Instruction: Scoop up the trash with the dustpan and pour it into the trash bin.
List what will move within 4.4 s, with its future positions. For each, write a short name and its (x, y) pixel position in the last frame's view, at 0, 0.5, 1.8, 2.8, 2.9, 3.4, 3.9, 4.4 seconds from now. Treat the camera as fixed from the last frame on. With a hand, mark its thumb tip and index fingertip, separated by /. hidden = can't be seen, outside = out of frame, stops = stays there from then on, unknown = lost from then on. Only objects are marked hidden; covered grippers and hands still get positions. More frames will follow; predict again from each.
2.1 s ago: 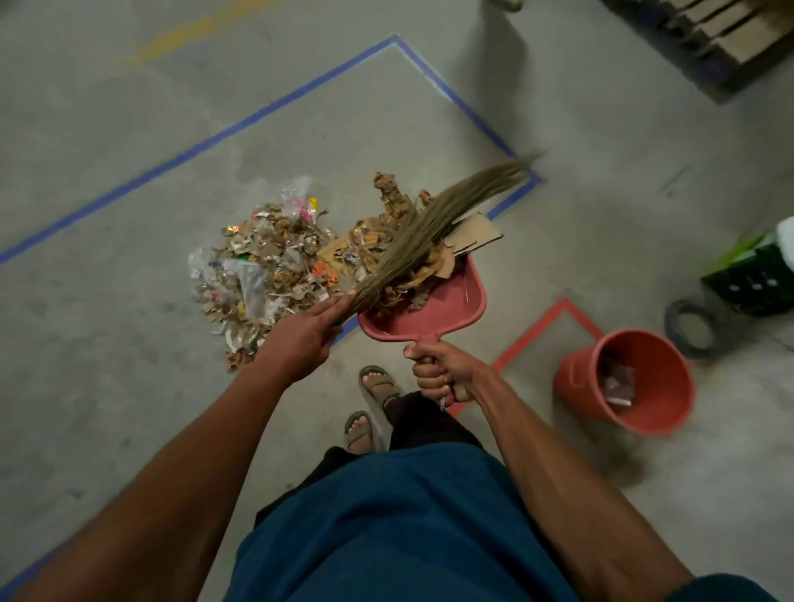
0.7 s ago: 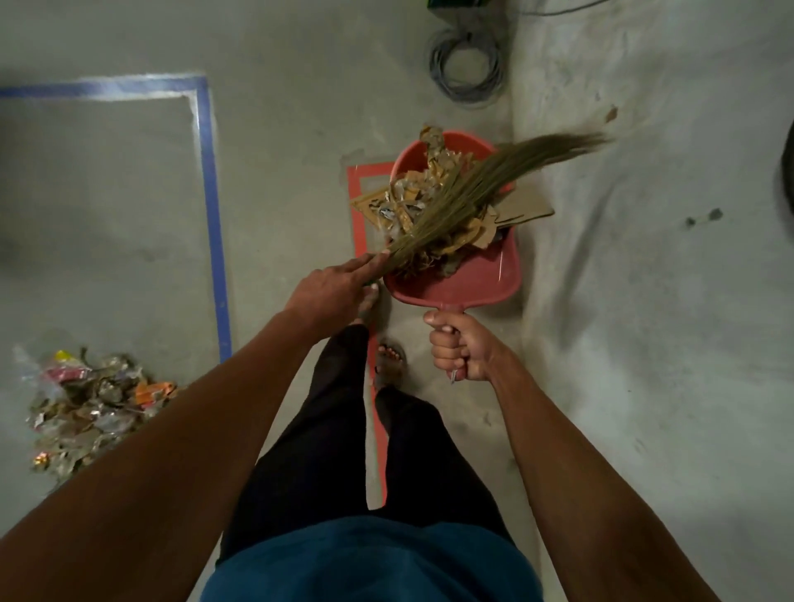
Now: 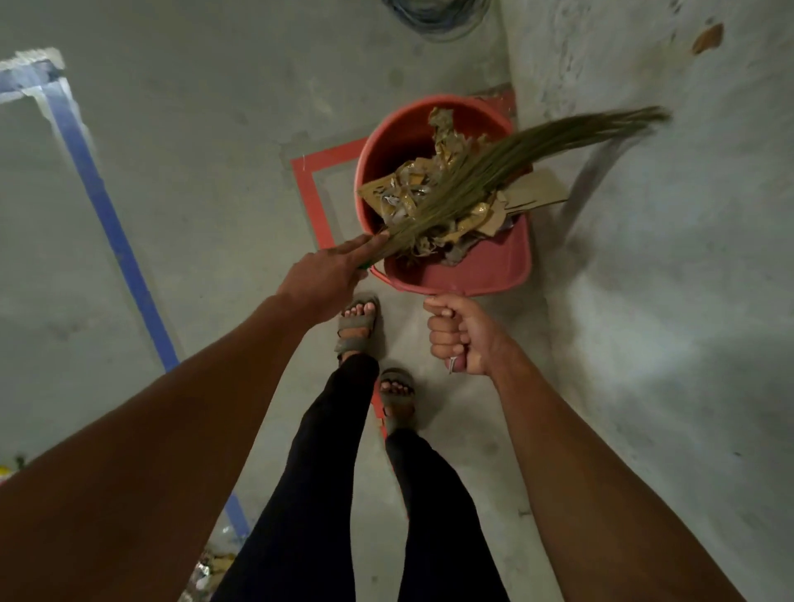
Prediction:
grass broom with green handle: (387, 247) (365, 232) (323, 207) (321, 216) (313, 213) (311, 233) (305, 239) (300, 268)
pink plastic dustpan: (462, 261) (474, 232) (431, 196) (424, 190) (422, 193) (434, 193) (428, 189) (438, 227)
clump of brown cardboard scraps: (449, 199) (421, 207) (411, 180) stops
left hand: (365, 265)/(386, 227) (350, 250)/(356, 211) (312, 214)/(318, 215) (311, 226)/(318, 229) (302, 222)/(309, 224) (300, 238)/(305, 238) (296, 245)/(300, 243) (295, 284)/(290, 273)
right hand: (424, 306)/(448, 315) (434, 274)/(451, 280) (399, 254)/(416, 250) (390, 252)/(410, 246) (393, 256)/(411, 249) (400, 246)/(422, 250) (389, 246)/(409, 249) (383, 278)/(400, 289)

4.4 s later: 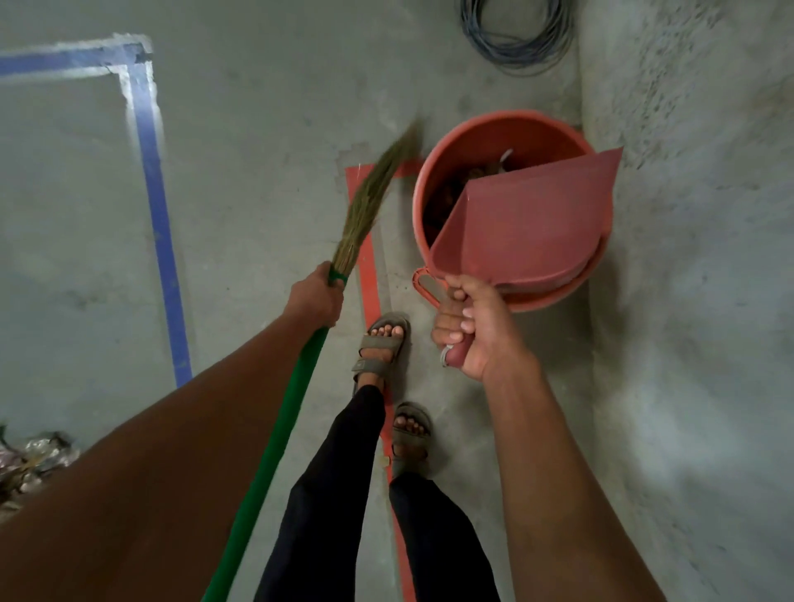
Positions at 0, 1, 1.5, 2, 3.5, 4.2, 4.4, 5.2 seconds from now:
grass broom with green handle: (342, 264) (302, 486) (351, 594) outside (218, 557) outside outside outside
pink plastic dustpan: (524, 227) (426, 427) (402, 571) outside (144, 576) outside outside outside
pile of paper and plastic trash: (27, 469) (27, 469) (27, 469) (27, 469) (27, 469) (27, 469) outside outside
left hand: (334, 279)/(331, 268) (308, 503)/(299, 491) outside/(344, 589) outside (232, 571)/(213, 562) outside outside outside
right hand: (444, 280)/(464, 295) (390, 487)/(406, 507) (373, 601)/outside outside outside outside outside outside

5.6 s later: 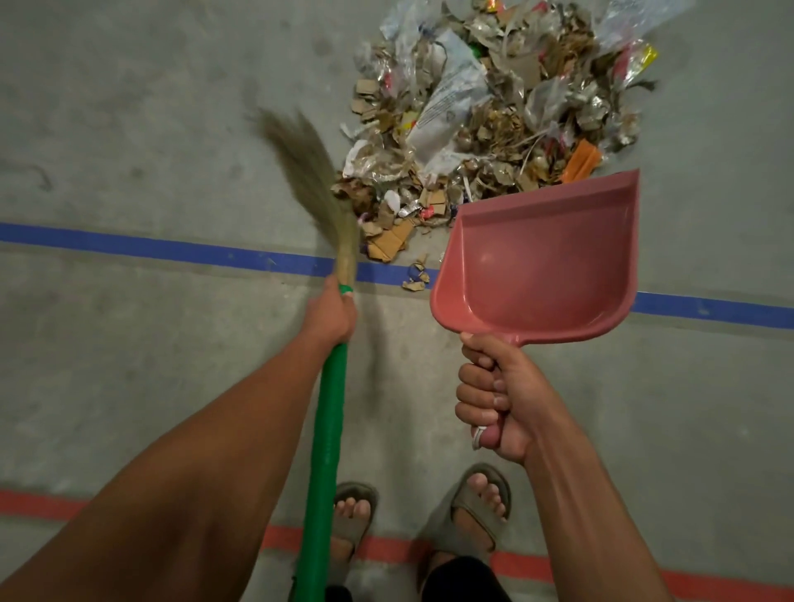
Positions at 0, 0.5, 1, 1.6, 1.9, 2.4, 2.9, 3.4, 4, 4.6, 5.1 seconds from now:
grass broom with green handle: (346, 276) (417, 249) (378, 261) (422, 318) (439, 280) (390, 370) (469, 307) (432, 363) (388, 346) (462, 313) (490, 232)
pink plastic dustpan: (540, 264) (532, 261) (537, 283) (557, 313) (582, 315) (597, 357) (648, 355) (661, 377) (652, 370) (703, 336) (689, 271)
pile of paper and plastic trash: (490, 109) (505, 99) (510, 107) (496, 136) (523, 119) (526, 146) (550, 135) (551, 151) (541, 146) (554, 127) (586, 87)
left hand: (346, 294)/(335, 282) (414, 274)/(406, 237) (378, 285)/(361, 248) (447, 325)/(412, 319) (445, 301)/(420, 266) (403, 396)/(372, 369) (487, 328)/(451, 302) (424, 379)/(426, 345) (376, 363)/(382, 330) (453, 326)/(453, 292) (485, 248)/(480, 211)
right hand: (462, 339)/(490, 363) (458, 334)/(483, 355) (456, 349)/(479, 372) (474, 373)/(499, 400) (490, 370)/(515, 401) (497, 411)/(522, 443) (538, 401)/(564, 436) (544, 417)/(571, 456) (536, 415)/(565, 455) (576, 377)/(606, 416) (591, 330)/(621, 352)

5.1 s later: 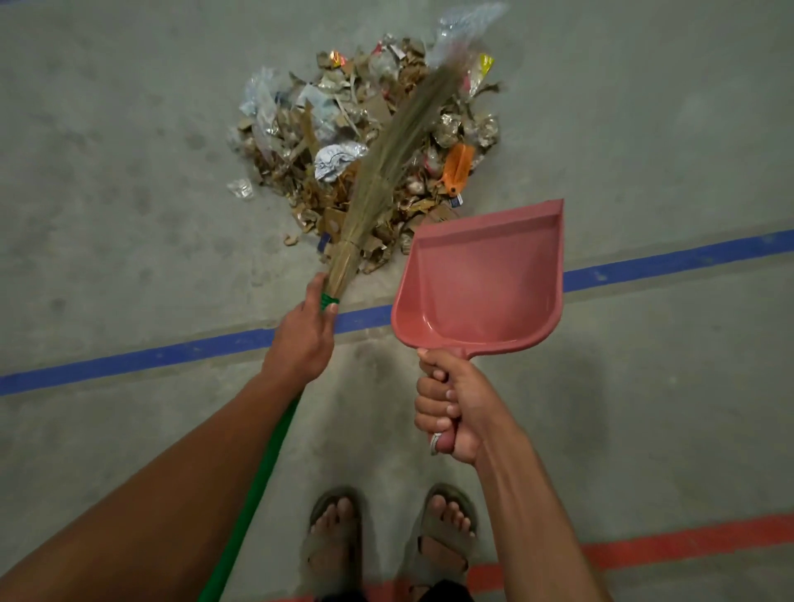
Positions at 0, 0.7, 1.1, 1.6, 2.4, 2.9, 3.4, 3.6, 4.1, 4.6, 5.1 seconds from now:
grass broom with green handle: (335, 285) (296, 222) (286, 218) (295, 207) (296, 220) (302, 229) (304, 252) (305, 254) (255, 224) hidden hidden
pink plastic dustpan: (481, 284) (376, 295) (348, 291) (346, 273) (348, 256) (355, 230) (362, 242) (365, 239) (373, 184) hidden hidden
pile of paper and plastic trash: (366, 143) (351, 138) (350, 148) (364, 166) (375, 167) (367, 155) (378, 144) stops
clump of cardboard scraps with foil: hidden hidden hidden hidden hidden (356, 213) (365, 224) (362, 218) (358, 130) hidden hidden
left hand: (333, 302)/(321, 270) (293, 238)/(285, 211) (282, 234)/(276, 207) (294, 221)/(284, 195) (292, 233)/(287, 209) (295, 238)/(300, 218) (295, 258)/(304, 238) (295, 263)/(304, 240) (231, 242)/(251, 197) unknown
right hand: (419, 359)/(442, 375) (344, 337)/(369, 349) (320, 320)/(340, 339) (328, 316)/(348, 327) (332, 278)/(344, 294) (336, 262)/(356, 268) (343, 276)/(364, 281) (346, 279)/(368, 283) (330, 277)/(387, 284) unknown

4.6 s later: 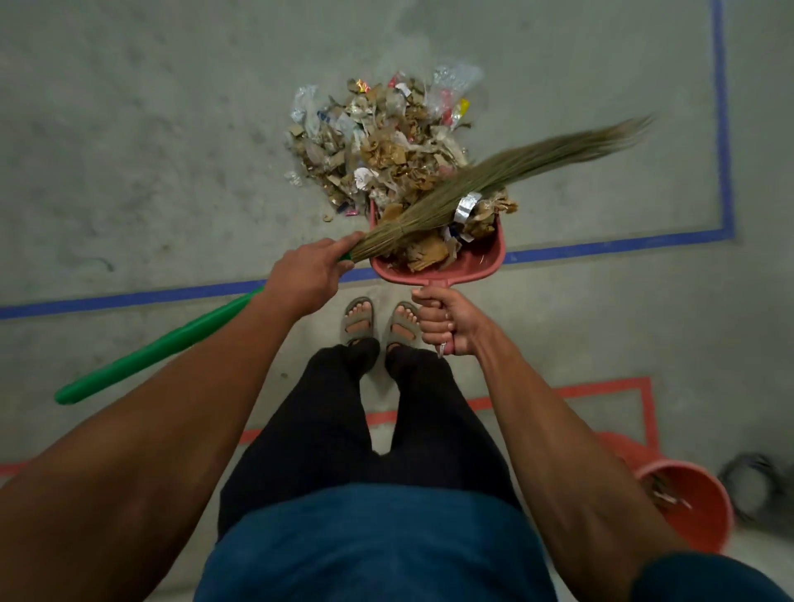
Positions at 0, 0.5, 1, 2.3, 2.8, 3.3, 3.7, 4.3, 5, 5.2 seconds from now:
grass broom with green handle: (362, 249) (400, 298) (481, 396) outside outside (694, 513) (682, 497) (698, 479) (711, 475) (708, 468)
pink plastic dustpan: (438, 248) (501, 321) (568, 483) outside outside (697, 569) (677, 553) (702, 578) (718, 570) (683, 536)
clump of cardboard scraps with foil: (432, 211) (499, 249) (583, 379) outside outside (683, 550) (664, 531) (676, 532) (697, 523) (697, 523)
left hand: (349, 261)/(359, 229) (380, 308)/(403, 270) (454, 395)/(501, 372) outside outside (695, 505)/(706, 514) (680, 489)/(690, 496) (687, 470)/(708, 475) (706, 476)/(717, 468) (703, 468)/(714, 460)
right hand: (411, 298)/(441, 305) (451, 378)/(489, 397) (487, 502)/(513, 552) outside outside (679, 541)/(673, 557) (668, 520)/(668, 535) (666, 534)/(673, 546) (689, 536)/(691, 551) (676, 518)/(671, 530)

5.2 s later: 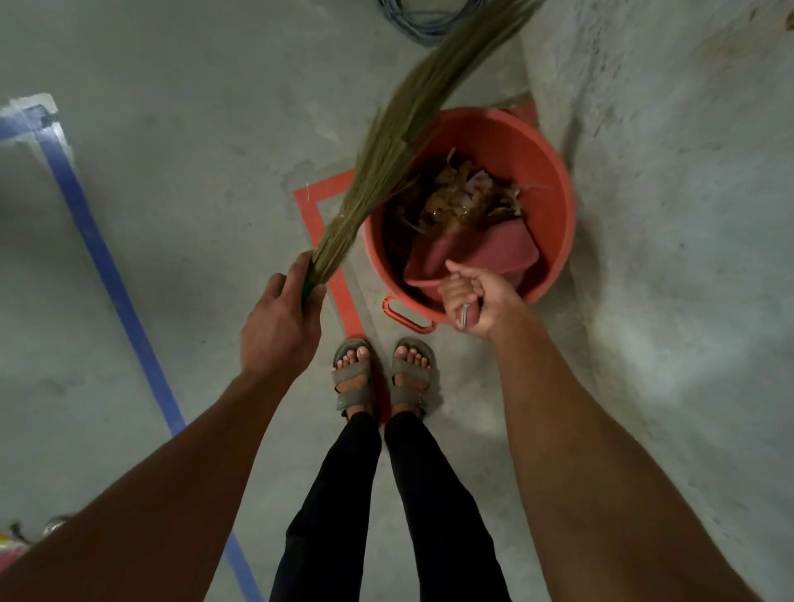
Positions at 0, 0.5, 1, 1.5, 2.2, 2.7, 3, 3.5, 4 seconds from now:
grass broom with green handle: (320, 267) (323, 274) (327, 249) (332, 257) (328, 261) (327, 268) (332, 270) (326, 298) (298, 357)
pink plastic dustpan: (471, 256) (468, 255) (468, 235) (457, 231) (453, 222) (457, 242) (460, 249) (466, 264) (344, 289)
left hand: (319, 286)/(304, 253) (324, 291)/(308, 260) (330, 262)/(311, 237) (334, 269)/(316, 246) (329, 275)/(312, 253) (328, 280)/(312, 258) (333, 283)/(316, 259) (327, 317)/(306, 284) (298, 370)/(293, 356)
right hand: (442, 270)/(465, 279) (445, 264)/(463, 278) (445, 253)/(463, 269) (428, 246)/(445, 258) (433, 240)/(445, 254) (439, 254)/(453, 268) unknown

